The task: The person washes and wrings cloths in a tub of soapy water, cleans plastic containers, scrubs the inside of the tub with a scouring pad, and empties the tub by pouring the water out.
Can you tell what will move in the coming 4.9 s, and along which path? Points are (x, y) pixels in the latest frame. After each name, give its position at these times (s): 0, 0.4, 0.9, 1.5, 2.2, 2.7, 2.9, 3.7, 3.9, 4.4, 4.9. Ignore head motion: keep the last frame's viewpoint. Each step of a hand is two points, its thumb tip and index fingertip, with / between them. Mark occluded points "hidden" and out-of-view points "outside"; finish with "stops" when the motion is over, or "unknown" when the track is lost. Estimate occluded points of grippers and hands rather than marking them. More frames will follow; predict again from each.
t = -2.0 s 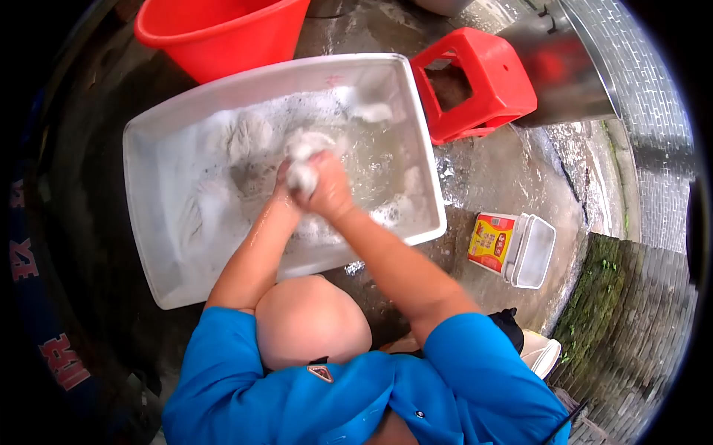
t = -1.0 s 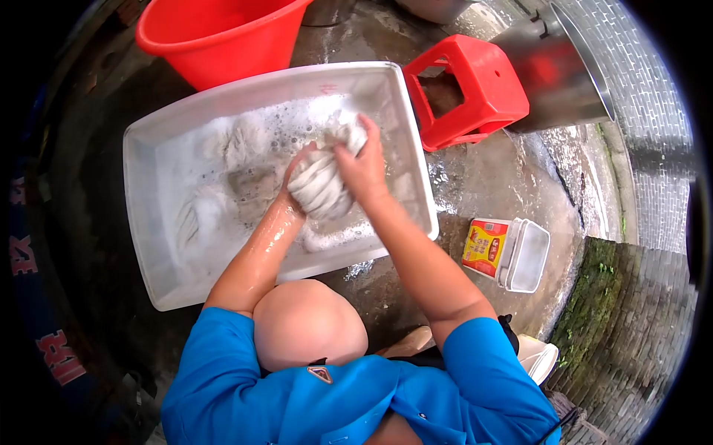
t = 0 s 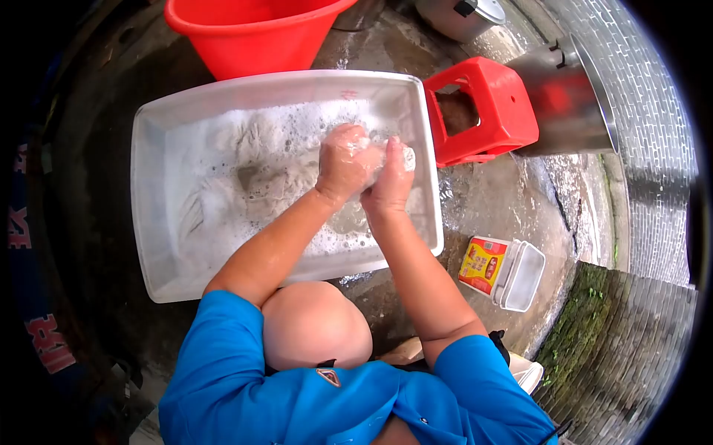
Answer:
white cloth: (379, 159) (422, 208) hidden hidden hidden hidden hidden hidden hidden hidden hidden
white cloth: (284, 184) (284, 184) (315, 167) (325, 173) (307, 171) (293, 162) (289, 168) (346, 132) (341, 136) (318, 157) (327, 176)
left hand: (372, 145)/(365, 149) (401, 210)/(408, 191) (303, 199)/(307, 183) (306, 158)/(327, 162) (259, 150)/(269, 153) (309, 150)/(327, 167) (286, 145)/(307, 141) (305, 144)/(303, 149) (315, 147)/(334, 168) (308, 142)/(327, 144) (331, 154)/(341, 168)
right hand: (388, 142)/(385, 144) (447, 186)/(435, 190) (516, 232)/(529, 224) (322, 168)/(320, 162) (355, 159)/(359, 158) (319, 176)/(324, 170) (273, 209)/(274, 198) (382, 168)/(388, 164) (328, 178)/(331, 170) (316, 151)/(327, 146) (324, 207)/(325, 190)

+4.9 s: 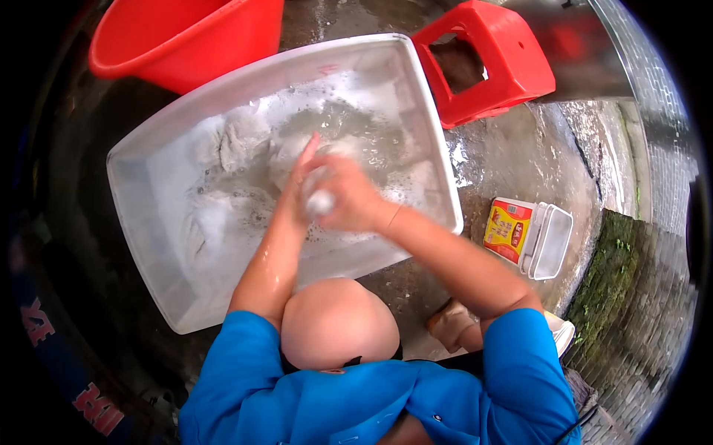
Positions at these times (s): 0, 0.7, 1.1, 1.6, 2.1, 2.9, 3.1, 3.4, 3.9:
white cloth: (315, 178) (331, 167) (323, 152) (323, 144) (336, 141) (343, 157) (397, 128) (403, 150) (333, 185)
left hand: (318, 146)/(335, 155) (317, 144)/(336, 141) (291, 122)/(300, 120) (303, 120)/(320, 126) (277, 132)/(297, 132) (255, 117)/(254, 122) (271, 112)/(284, 114) (340, 90)/(386, 92) (316, 143)/(331, 152)
right hand: (318, 216)/(316, 196) (328, 141)/(341, 126) (364, 199)/(363, 177) (306, 164)/(316, 147) (388, 153)/(391, 138) (427, 168)/(420, 155) (460, 163)/(453, 135) (438, 155)/(437, 122) (320, 169)/(332, 152)

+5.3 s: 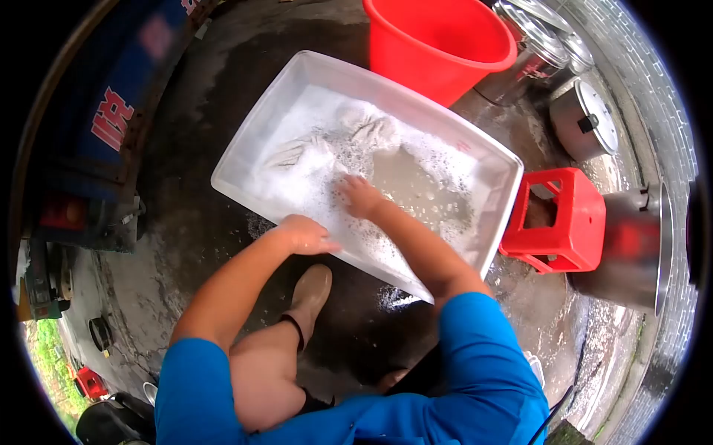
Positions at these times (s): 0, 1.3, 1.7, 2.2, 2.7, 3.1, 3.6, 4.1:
white cloth: (301, 156) (307, 199) (362, 192) (332, 187) (325, 190) (381, 193) (334, 204) (356, 192)
left hand: (335, 249)/(321, 239) (316, 170)/(339, 172) (339, 167)/(350, 172) (337, 169)/(359, 178) (332, 179)/(345, 180) (348, 175)/(353, 182) (347, 167)/(371, 174) (359, 175)/(373, 179)
right hand: (352, 207)/(342, 190) (261, 231)/(266, 211) (398, 172)/(404, 170) (323, 215)/(326, 202) (318, 194)/(330, 182) (427, 192)/(434, 183) (329, 234)/(330, 218) (347, 197)/(359, 190)

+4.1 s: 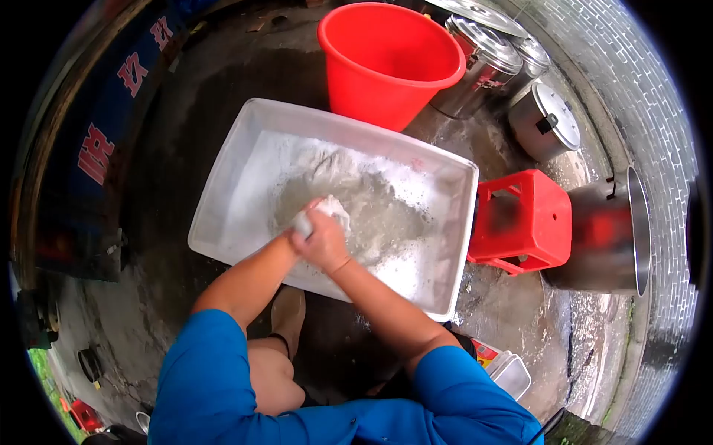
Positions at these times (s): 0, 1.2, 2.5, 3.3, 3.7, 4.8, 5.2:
white cloth: (320, 217) (354, 206) (322, 214) (329, 217) (329, 214) (349, 203) (377, 173)
left hand: (319, 201)/(332, 204) (349, 185)/(358, 187) (346, 186)/(347, 197) (344, 191)/(359, 212) (333, 187)/(346, 196) (350, 141)/(379, 165) (361, 151)/(386, 171)
right hand: (307, 222)/(317, 214) (379, 225)/(389, 204) (311, 219)/(319, 208) (305, 227)/(306, 215) (340, 196)/(356, 200) (338, 255)/(342, 231) (415, 148)/(403, 148)

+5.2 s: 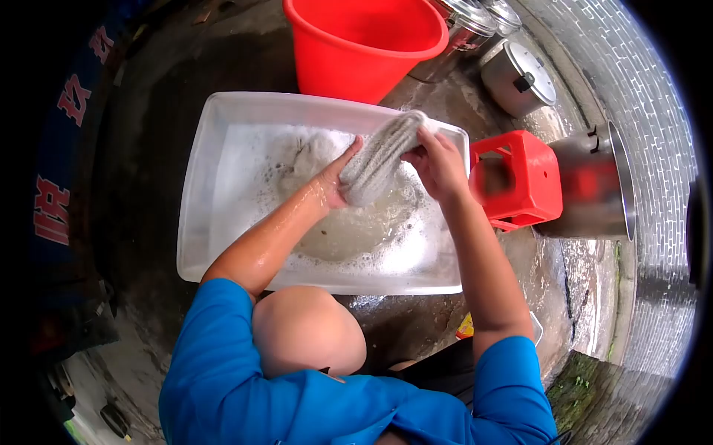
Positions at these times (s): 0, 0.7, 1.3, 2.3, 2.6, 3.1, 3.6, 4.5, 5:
white cloth: (381, 158) (408, 190) (404, 220) hidden hidden hidden hidden hidden hidden
white cloth: (312, 155) (312, 155) (312, 155) (363, 173) (334, 181) (321, 177) (359, 175) (330, 176) (344, 199)
left hand: (360, 135)/(388, 154) (398, 175)/(425, 201) (390, 240)/(386, 204) (335, 155)/(333, 149) (305, 190)/(304, 203) (318, 160)/(343, 161) (305, 167)/(308, 165) (326, 173)/(339, 177) (317, 202)/(306, 206)
right hand: (422, 128)/(407, 128) (432, 138)/(416, 139) (417, 190)/(419, 193) (429, 216)/(429, 206) (337, 201)/(350, 191) (279, 211)/(285, 201) (410, 196)/(418, 182) (326, 183)/(333, 181) (383, 217)/(394, 214)

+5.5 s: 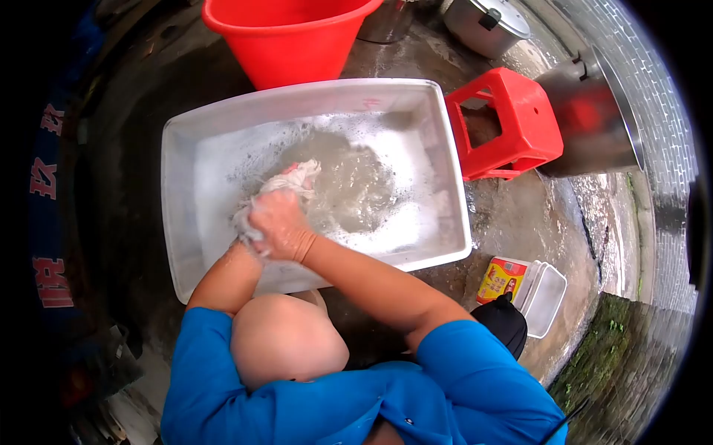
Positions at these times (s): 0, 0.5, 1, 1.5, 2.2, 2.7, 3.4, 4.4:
white cloth: (276, 195) (316, 167) (316, 206) (321, 203) (331, 213) (316, 141) (335, 204) (304, 185)
left hand: (291, 166)/(310, 171) (240, 157)/(247, 154) (295, 215)/(304, 208) (226, 232)/(229, 225) (279, 198)/(276, 189) (229, 176)/(231, 171) (274, 236)/(271, 235) (211, 157)/(210, 161)
right hand: (253, 226)/(249, 203) (392, 187)/(397, 174) (397, 213)/(389, 205) (426, 214)/(422, 209) (390, 176)/(393, 172) (407, 165)/(406, 159) (427, 223)/(424, 222) (406, 144)/(413, 140)

